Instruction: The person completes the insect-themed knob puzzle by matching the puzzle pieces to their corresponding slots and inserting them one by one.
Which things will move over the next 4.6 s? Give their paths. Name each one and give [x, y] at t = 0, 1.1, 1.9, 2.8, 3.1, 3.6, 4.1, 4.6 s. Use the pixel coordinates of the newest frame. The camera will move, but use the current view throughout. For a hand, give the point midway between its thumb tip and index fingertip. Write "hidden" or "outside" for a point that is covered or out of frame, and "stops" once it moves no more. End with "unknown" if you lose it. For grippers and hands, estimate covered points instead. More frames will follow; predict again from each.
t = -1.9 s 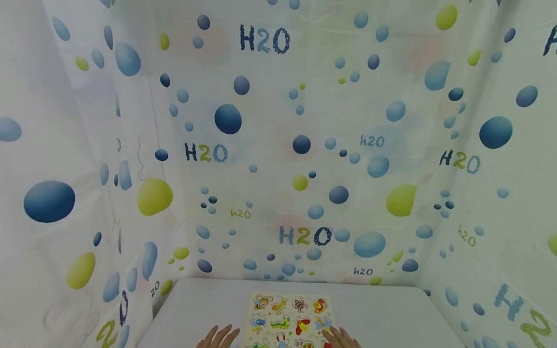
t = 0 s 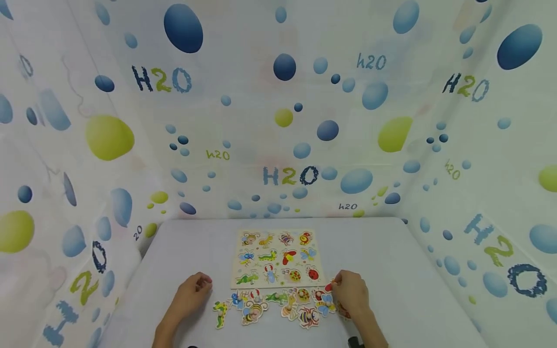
red-winged insect puzzle piece: [329, 287] [327, 281] [312, 269] [303, 266] [298, 263] [292, 259] [288, 260] [286, 260]
left hand: [206, 285] [233, 278] stops
right hand: [328, 285] [324, 277] [308, 265] [299, 262] [294, 260] [288, 256] [285, 256] [283, 256]

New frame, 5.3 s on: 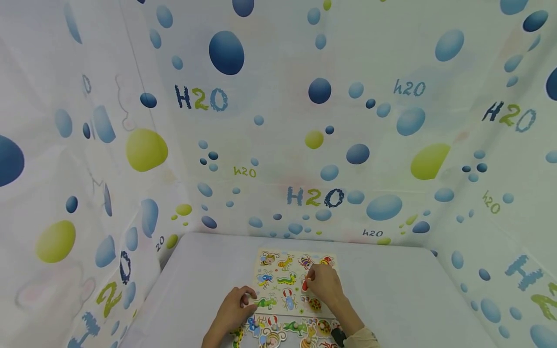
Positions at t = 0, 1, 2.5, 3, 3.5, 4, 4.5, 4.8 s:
right hand: [302, 280] [300, 280] [300, 280] [299, 280] [301, 278] [309, 283] [315, 289] [320, 296]

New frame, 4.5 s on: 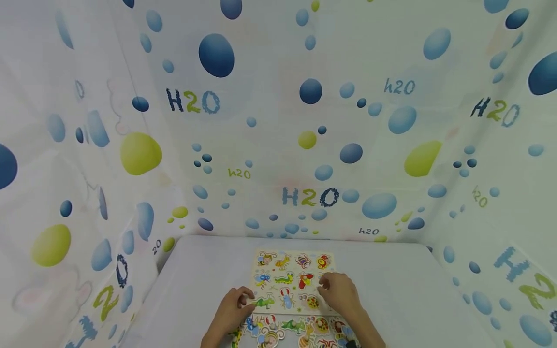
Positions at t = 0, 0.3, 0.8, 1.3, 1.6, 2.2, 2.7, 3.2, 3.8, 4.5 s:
blue-winged insect puzzle piece: hidden [344, 343] [344, 343] hidden hidden hidden [347, 332] [343, 338] [343, 336] [338, 329]
right hand: [311, 287] [317, 294] [325, 306] [333, 315] [337, 321] [340, 329] [339, 335] [339, 339] [339, 336] [336, 325]

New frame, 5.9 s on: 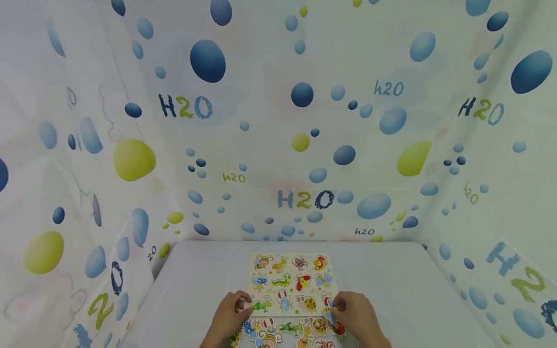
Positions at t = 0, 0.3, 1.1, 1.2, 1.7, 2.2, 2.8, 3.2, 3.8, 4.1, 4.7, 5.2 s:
blue-winged insect puzzle piece: [330, 311] [328, 308] [327, 304] [327, 303] [326, 301] [324, 298] [323, 290] [323, 287] [321, 284] [320, 283] stops
right hand: [326, 310] [325, 307] [323, 301] [323, 301] [322, 299] [321, 296] [320, 290] [320, 288] [318, 285] [316, 284] [315, 282] [317, 279]

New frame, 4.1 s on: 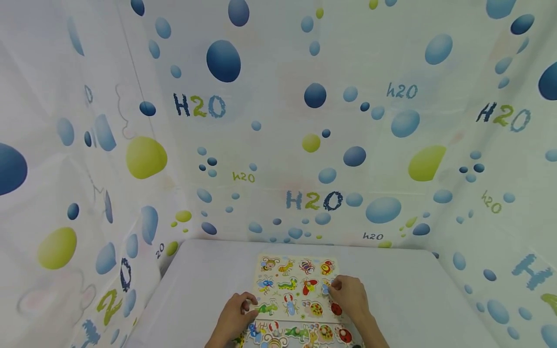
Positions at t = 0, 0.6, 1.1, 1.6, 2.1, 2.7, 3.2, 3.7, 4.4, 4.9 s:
right hand: [324, 289] [322, 287] [324, 283] [324, 284] [324, 284] [324, 285] [324, 286] [327, 287] [332, 299] [335, 316]

